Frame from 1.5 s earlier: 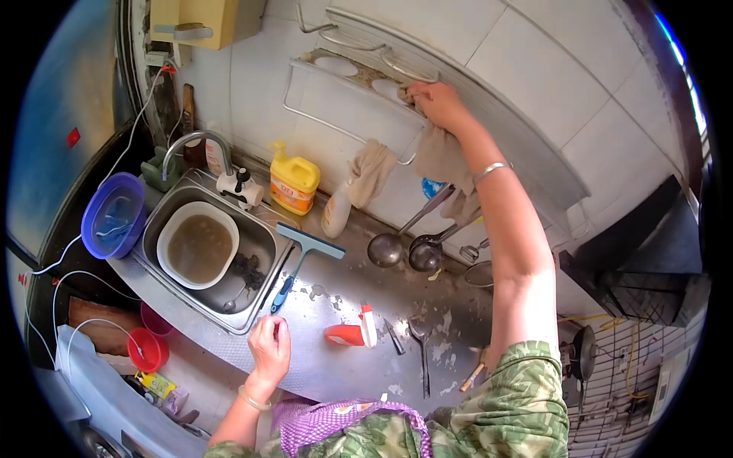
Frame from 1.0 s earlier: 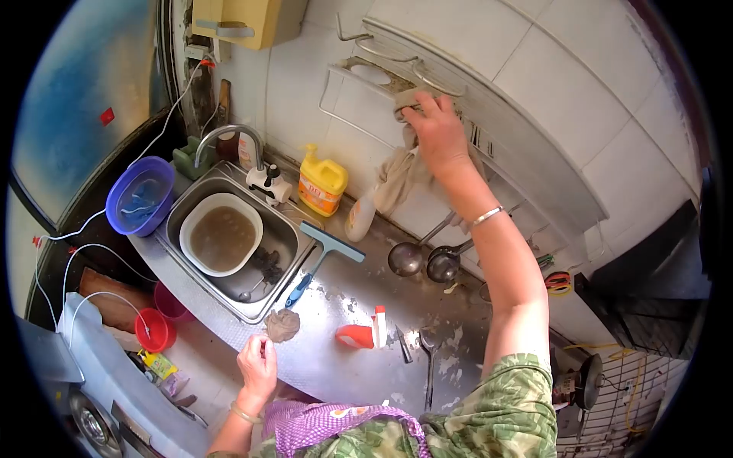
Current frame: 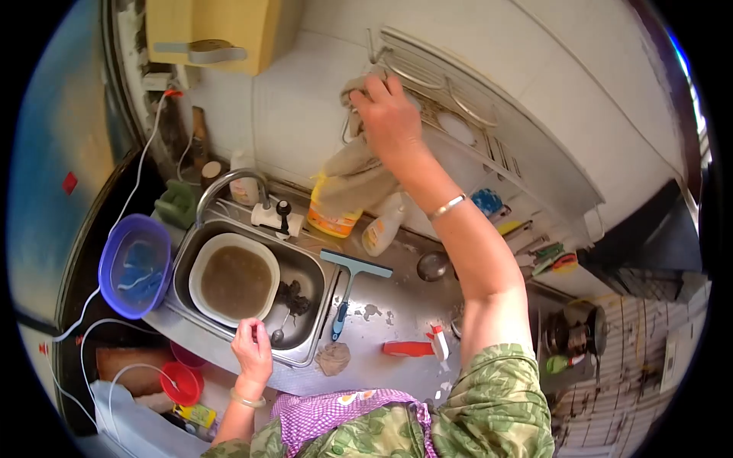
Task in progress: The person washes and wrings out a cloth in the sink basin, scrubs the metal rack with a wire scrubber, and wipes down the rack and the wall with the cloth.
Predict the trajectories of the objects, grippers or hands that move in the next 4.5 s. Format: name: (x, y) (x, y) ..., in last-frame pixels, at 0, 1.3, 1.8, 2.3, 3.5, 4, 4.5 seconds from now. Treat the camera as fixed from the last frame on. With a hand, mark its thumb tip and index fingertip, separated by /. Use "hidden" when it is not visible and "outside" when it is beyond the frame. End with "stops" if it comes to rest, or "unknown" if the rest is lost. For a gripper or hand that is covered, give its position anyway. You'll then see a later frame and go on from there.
large grey-beige cleaning cloth: (357, 166) (341, 217) (251, 276) (245, 281) (257, 299) (244, 298) (235, 287)
left hand: (261, 326)/(260, 326) (344, 222)/(338, 182) (258, 266)/(246, 244) (236, 277)/(232, 268) (236, 275)/(234, 275) (238, 301)/(230, 286) (224, 282)/(226, 269)
right hand: (371, 112)/(359, 101) (407, 160)/(392, 148) (324, 273)/(315, 272) (327, 327)/(324, 327) (317, 349)/(312, 345) (280, 332)/(277, 328) (242, 303)/(244, 281)

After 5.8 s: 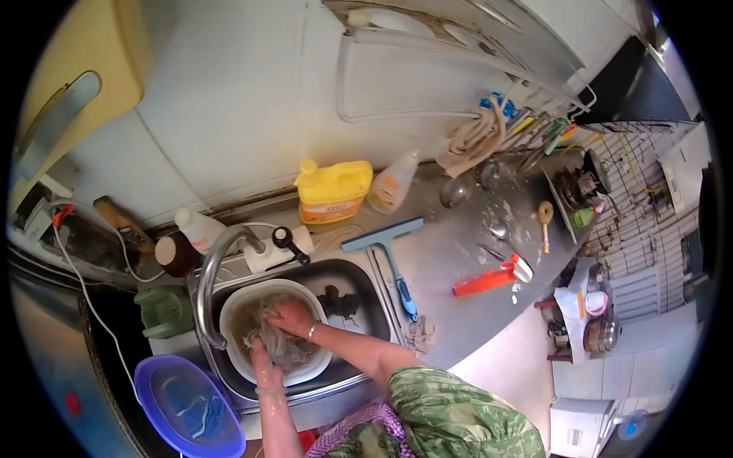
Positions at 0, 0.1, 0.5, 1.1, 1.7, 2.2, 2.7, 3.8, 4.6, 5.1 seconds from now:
large grey-beige cleaning cloth: (278, 338) (271, 330) (269, 336) (281, 336) (271, 340) (278, 344) (302, 371) (321, 373) (341, 388) (349, 428)
left hand: (255, 337)/(264, 329) (249, 334)/(248, 330) (246, 333)/(266, 325) (251, 336)/(247, 337) (268, 341)/(282, 333) (254, 347)/(279, 340) (270, 373)/(298, 356) (359, 395)/(352, 380) (323, 405)/(363, 377) (314, 446)/(362, 405)
right hand: (270, 325)/(275, 317) (276, 314)/(284, 308) (262, 369)/(250, 351) (277, 321)/(285, 309) (265, 342)/(269, 334) (267, 378)/(266, 368) (280, 353)/(285, 344) (281, 345)/(270, 325) (349, 332)/(280, 337) (339, 413)/(317, 408)

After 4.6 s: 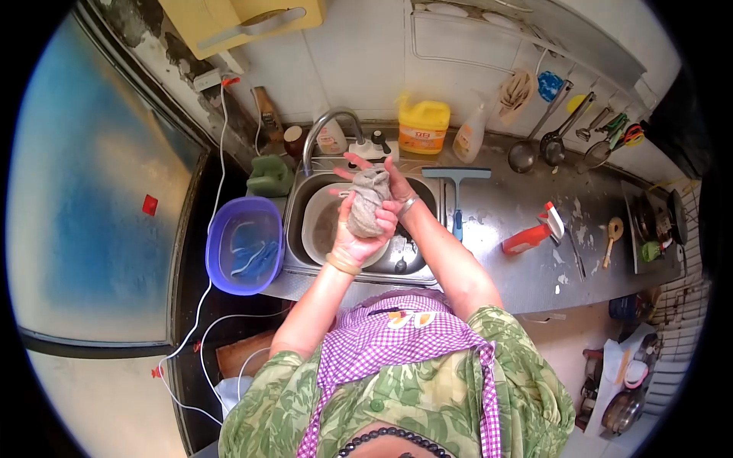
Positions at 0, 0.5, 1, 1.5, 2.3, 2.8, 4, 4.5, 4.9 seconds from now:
large grey-beige cleaning cloth: (368, 203) (355, 215) (360, 226) (359, 226) (356, 204) (356, 209) (362, 238) (361, 243) (369, 234)
left hand: (350, 193)/(385, 195) (325, 210)/(374, 208) (361, 222)/(377, 217) (374, 222)/(377, 220) (368, 217)/(356, 204) (320, 221)/(375, 215) (378, 239)/(375, 237) (379, 240)/(377, 240) (384, 241)/(376, 234)
right hand: (388, 158)/(349, 159) (356, 186)/(345, 184) (337, 183)/(342, 191) (331, 192)/(339, 203) (354, 168)/(352, 181) (368, 179)/(345, 176) (340, 218)/(345, 216) (346, 218)/(349, 215) (351, 213)/(362, 206)

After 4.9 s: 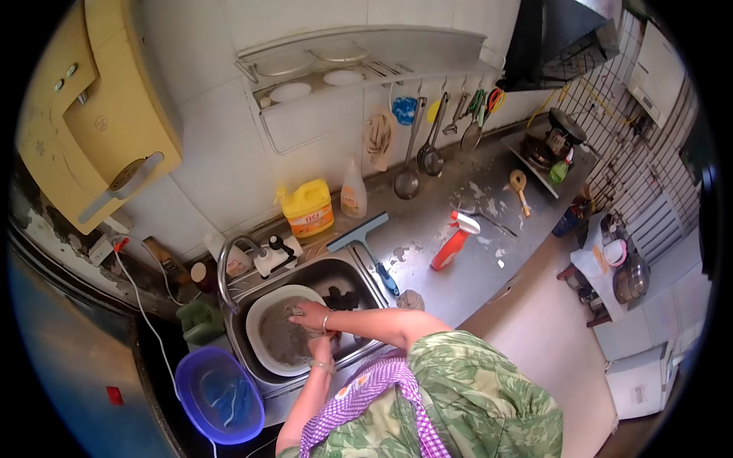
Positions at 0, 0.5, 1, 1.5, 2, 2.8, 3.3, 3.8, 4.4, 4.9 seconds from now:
large grey-beige cleaning cloth: (316, 329) (327, 253) (410, 172) (424, 169) (418, 186) (383, 151) (339, 109) (330, 114) (320, 120) (318, 120)
left hand: (332, 327)/(322, 324) (319, 270)/(318, 248) (414, 176)/(385, 165) (371, 206)/(308, 206) (390, 136)/(390, 140) (315, 97)/(314, 98) (266, 96)/(247, 103) (247, 90)/(234, 103) (263, 106)/(238, 115) (244, 161)/(237, 160)
right hand: (291, 321)/(296, 309) (328, 233)/(316, 225) (419, 165)/(401, 156) (426, 129)/(407, 122) (425, 153)/(395, 150) (408, 117)/(389, 96) (391, 64)/(390, 60) (395, 56)/(392, 47) (298, 89)/(302, 87) (324, 81)/(324, 79)

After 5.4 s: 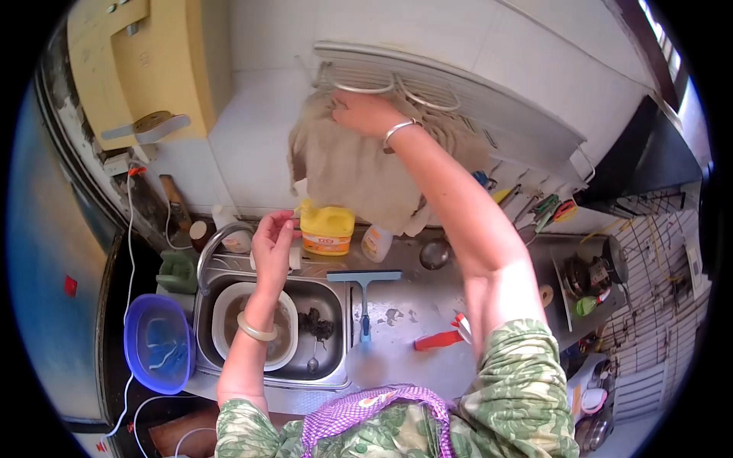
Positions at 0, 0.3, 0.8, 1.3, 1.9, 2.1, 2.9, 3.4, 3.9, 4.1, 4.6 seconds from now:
large grey-beige cleaning cloth: (376, 163) (377, 151) (369, 151) (360, 147) (341, 136) (335, 134) (329, 140) (318, 142) (318, 154) (369, 176) (349, 162)
left hand: (289, 221)/(290, 214) (271, 249)/(272, 243) (259, 278)/(254, 266) (283, 138)/(274, 135) (255, 89)/(250, 86) (258, 82)/(252, 75) (259, 111)/(244, 92) (259, 118)/(244, 98) (303, 228)/(287, 218) (362, 253)/(356, 238) (357, 226)/(332, 200)
right hand: (337, 116)/(338, 96) (412, 121)/(418, 114) (417, 116)/(428, 124) (395, 110)/(400, 114) (352, 128)/(358, 117) (339, 110)/(346, 115) (316, 114)/(316, 100) (305, 106)/(315, 102) (357, 118)/(351, 116) (387, 117)/(379, 115) (344, 121)/(334, 109)

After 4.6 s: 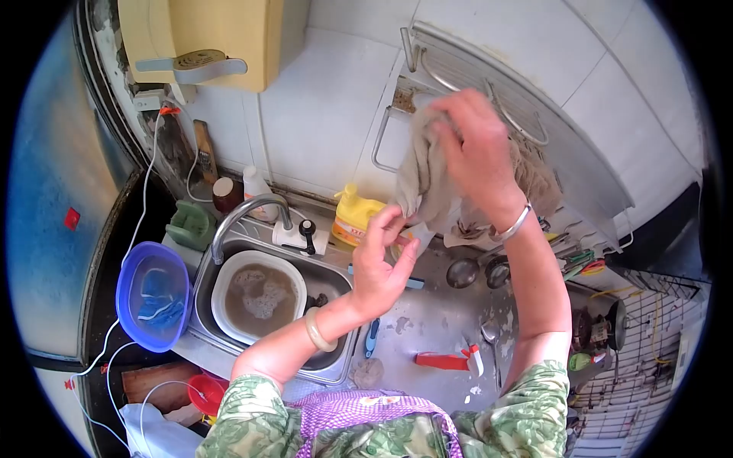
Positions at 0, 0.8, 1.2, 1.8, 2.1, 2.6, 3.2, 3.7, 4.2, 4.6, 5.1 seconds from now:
large grey-beige cleaning cloth: (433, 172) (391, 163) (382, 170) (389, 152) (401, 161) (515, 173) (536, 201) (529, 202) (535, 198) (531, 220) (514, 236)
left hand: (417, 242)/(398, 206) (404, 247)/(390, 210) (393, 253)/(383, 224) (380, 113)/(361, 81) (377, 142)/(359, 121) (507, 196)/(508, 173) (457, 156)/(467, 137) (465, 150)/(469, 140) stops
right hand: (442, 123)/(437, 105) (407, 114)/(398, 94) (409, 126)/(403, 100) (394, 116)/(393, 97) (416, 112)/(414, 101) (546, 146)/(544, 138) (553, 156)/(557, 141) (516, 150)/(514, 129) (550, 157)/(548, 157) (537, 171)/(530, 154) (531, 188)/(530, 169)

